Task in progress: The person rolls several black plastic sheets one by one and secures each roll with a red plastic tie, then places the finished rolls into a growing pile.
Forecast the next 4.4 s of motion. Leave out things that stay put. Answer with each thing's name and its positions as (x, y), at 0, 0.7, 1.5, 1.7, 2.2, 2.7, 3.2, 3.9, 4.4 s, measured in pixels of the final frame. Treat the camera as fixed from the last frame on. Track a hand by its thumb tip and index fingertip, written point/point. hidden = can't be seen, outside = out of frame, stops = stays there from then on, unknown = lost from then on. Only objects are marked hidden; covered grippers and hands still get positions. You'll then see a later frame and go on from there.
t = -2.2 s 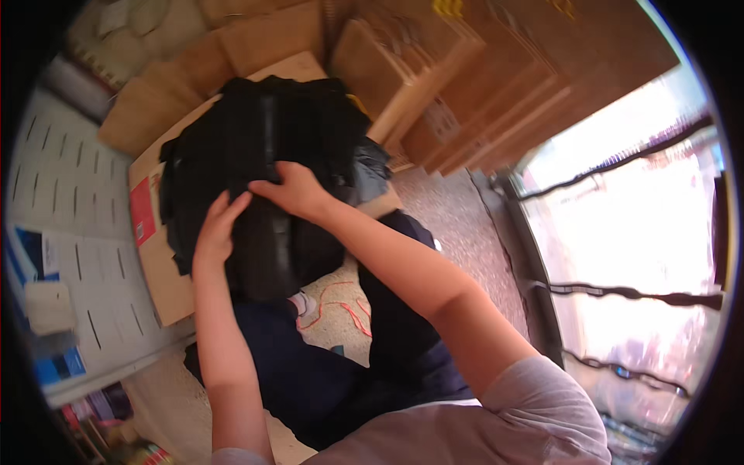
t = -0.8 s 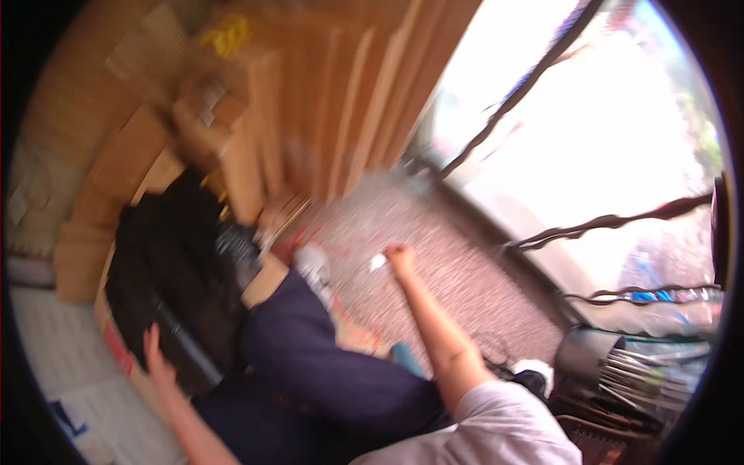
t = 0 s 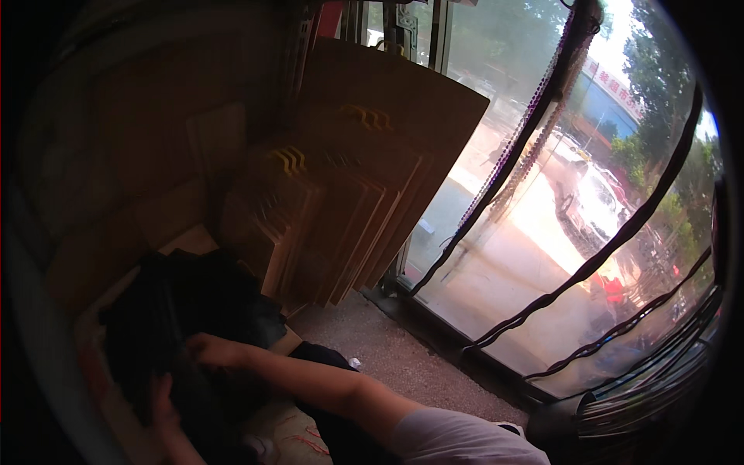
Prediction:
rolled black plastic bags: (174, 360) (187, 365) (184, 373) stops
red plastic tie: hidden (216, 361) (184, 349) (180, 346) (170, 353) (181, 354) (178, 340) (188, 343) (180, 350)
left hand: (163, 376)/(160, 361) (178, 365)/(163, 367) (190, 345)/(189, 350) (174, 340)/(176, 342) (157, 368)/(157, 369) (188, 369)/(185, 366) (182, 344)/(178, 337) (117, 357)/(120, 350) (180, 321)/(181, 309)
right hand: (195, 364)/(182, 355) (205, 340)/(199, 342) (192, 363)/(195, 369) (183, 355)/(186, 363) (187, 350)/(184, 357) (188, 358)/(187, 364) (185, 329)/(183, 340) (192, 341)/(189, 346) (185, 357)/(182, 360)

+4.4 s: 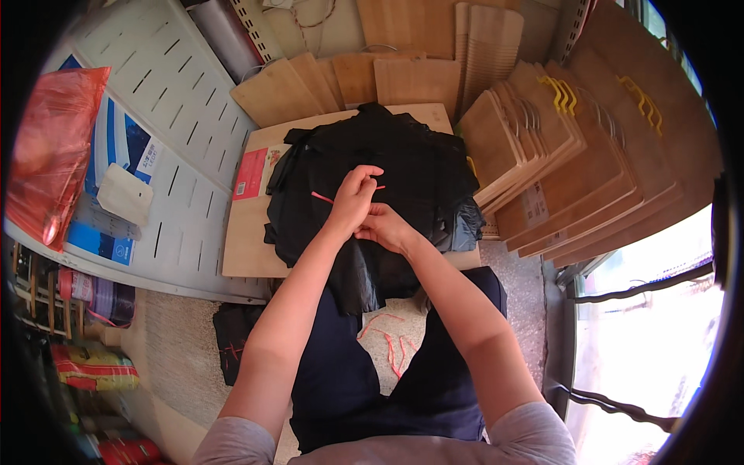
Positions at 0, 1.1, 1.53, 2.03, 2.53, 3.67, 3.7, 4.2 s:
rolled black plastic bags: (352, 229) (372, 226) (363, 224) (350, 236) stops
red plastic tie: (352, 207) (354, 211) (355, 210) (344, 218) (350, 210) (346, 215) stops
left hand: (370, 181)/(378, 172) (368, 209)/(375, 209) (343, 216)/(342, 217) (361, 207)/(366, 215) (361, 224)/(362, 220) (360, 222)/(359, 220) (360, 222)/(359, 221) (351, 229)/(349, 226)
right hand: (352, 215)/(348, 216) (378, 217)/(373, 209) (396, 216)/(398, 214) (369, 223)/(366, 227) (374, 217)/(371, 221) (373, 221)/(369, 222) (372, 221)/(369, 221) (379, 233)/(373, 217)

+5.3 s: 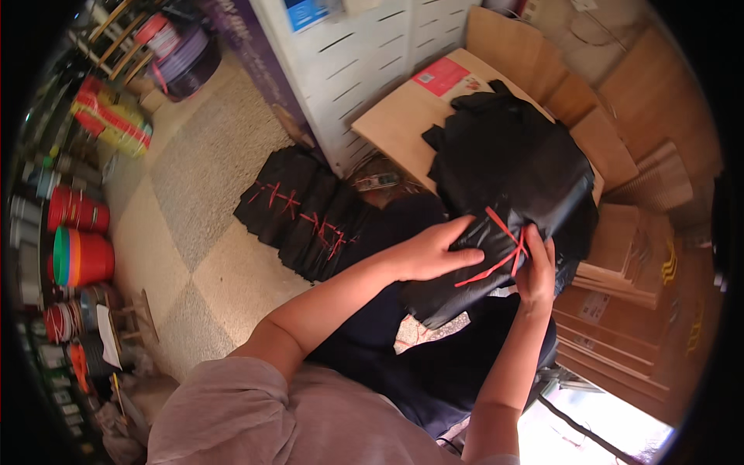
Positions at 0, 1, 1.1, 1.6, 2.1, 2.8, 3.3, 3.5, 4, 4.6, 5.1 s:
rolled black plastic bags: (494, 250) (294, 205) (293, 206) (281, 190) stops
red plastic tie: (515, 245) (294, 215) (295, 215) (274, 192) stops
black plastic bag sheets: (511, 169) (511, 169) (511, 169) (511, 169) (498, 180) (493, 175) (479, 181) (485, 191) (474, 196) (511, 183) (504, 169)
left hand: (483, 258)/(486, 226) (303, 256)/(304, 221) (299, 254)/(304, 222) (315, 223)/(318, 205) (468, 199)/(478, 177) (476, 252)/(479, 263) (458, 225)/(471, 228) (455, 229)/(468, 232) (454, 234)/(456, 221) (501, 116)/(510, 95) (479, 174)/(465, 177)
right hand: (532, 228)/(524, 213) (504, 261)/(507, 250) (504, 265)/(504, 254) (529, 289)/(529, 280) (510, 274)/(510, 271) (511, 264)/(505, 260) (525, 268)/(514, 278) (573, 222)/(576, 222) (565, 207)/(569, 207) (536, 260)/(532, 255) (485, 202)/(481, 202)

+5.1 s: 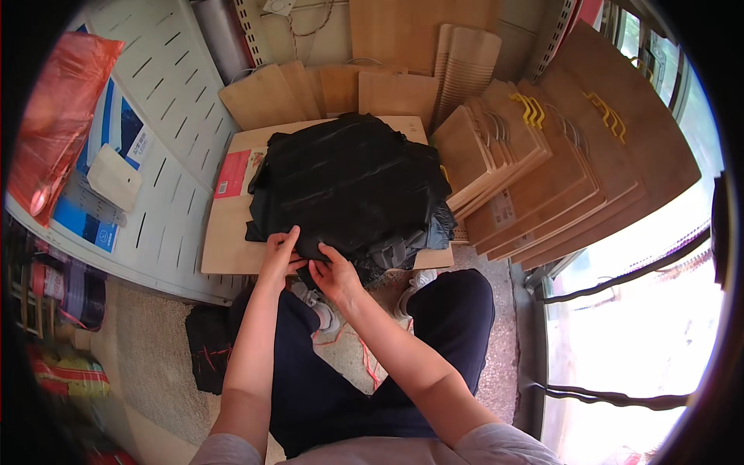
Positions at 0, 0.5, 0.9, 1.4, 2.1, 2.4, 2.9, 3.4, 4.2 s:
black plastic bag sheets: (339, 192) (339, 194) (349, 196) (344, 198) (349, 205) (351, 208) (355, 207) (358, 198) (352, 199)
left hand: (299, 231)/(297, 239) (286, 240)/(283, 223) (280, 223)/(272, 204) (280, 250)/(294, 221) (310, 212)/(306, 206) (310, 206)/(301, 200) (339, 230)/(345, 196) (348, 234)/(364, 205) (349, 241)/(359, 217)
right hand: (322, 244)/(322, 245) (405, 256)/(401, 238) (417, 248)/(401, 228) (403, 255)/(382, 229) (391, 213)/(397, 198) (395, 204)/(402, 197) (397, 209)/(408, 211) (384, 229)/(389, 203) (408, 135)/(399, 144)

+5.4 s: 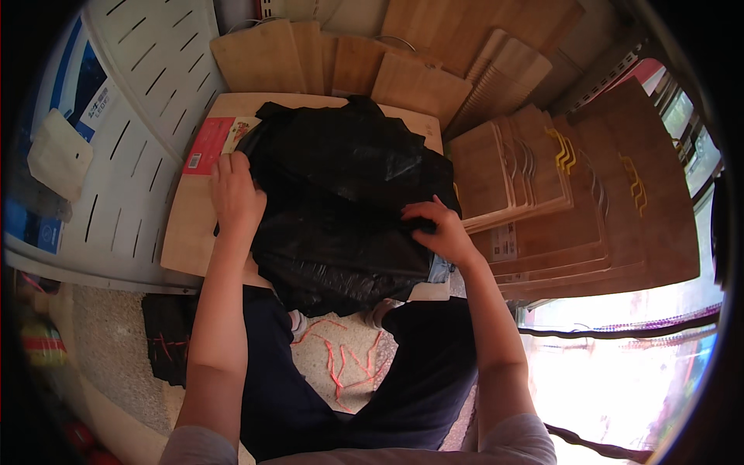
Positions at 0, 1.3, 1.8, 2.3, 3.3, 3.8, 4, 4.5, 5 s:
black plastic bag sheets: (337, 198) (350, 228) (365, 224) (352, 208) (338, 200) (328, 163) (324, 155) (319, 162) (330, 203)
red plastic tie: hidden hidden hidden hidden hidden (370, 346) (369, 327) (374, 327) (445, 330)
left hand: (252, 179)/(249, 162) (286, 240)/(296, 214) (316, 236)/(320, 217) (290, 188)/(280, 180) (309, 189)/(287, 175) (291, 188)/(262, 175) (282, 185)/(260, 177) (289, 192)/(257, 179) (309, 201)/(280, 186)
right hand: (419, 233)/(407, 217) (419, 260)/(413, 230) (421, 231)/(421, 228) (421, 205)/(433, 197) (501, 252)/(503, 245) (376, 341)/(375, 342) (367, 337)/(368, 338) (376, 332)/(374, 333) (448, 343)/(443, 344)

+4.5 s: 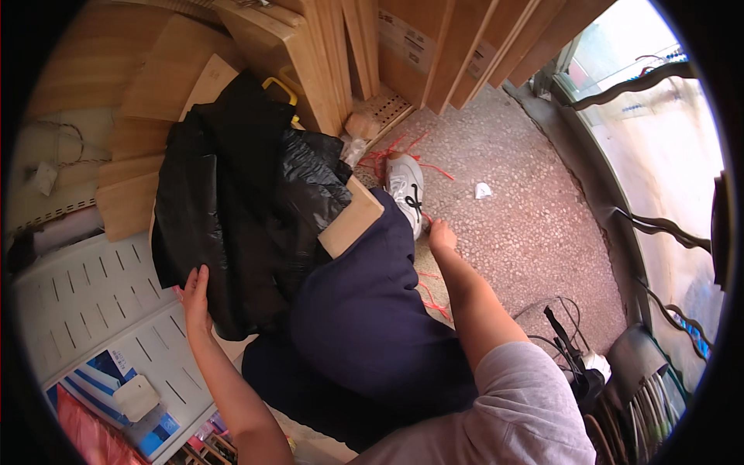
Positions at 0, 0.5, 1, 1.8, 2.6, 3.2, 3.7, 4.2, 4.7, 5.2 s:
black plastic bag sheets: (192, 221) (215, 245) (183, 274) (208, 281) (199, 307) (199, 307) (199, 307) (218, 285) (229, 279) (229, 279)
red plastic tie: (428, 221) (488, 172) (200, 208) (246, 231) (199, 239) (197, 258) (217, 274) (210, 260) (214, 273) (215, 252)
left hand: (201, 266)/(196, 268) (207, 262)/(202, 260) (183, 274)/(194, 257) (223, 268)/(218, 271) (194, 258)/(195, 256) (181, 261)/(173, 251) (194, 261)/(208, 250) (204, 268)/(210, 265) (217, 292)/(228, 293) (218, 270)/(213, 259)
right hand: (433, 225)/(435, 226) (503, 185)/(501, 189) (227, 194)/(232, 183) (235, 220)/(233, 218) (207, 236)/(211, 237) (206, 256)/(214, 261) (219, 267)/(213, 263) (214, 250)/(214, 252) (211, 260)/(216, 263) (217, 260)/(226, 263)

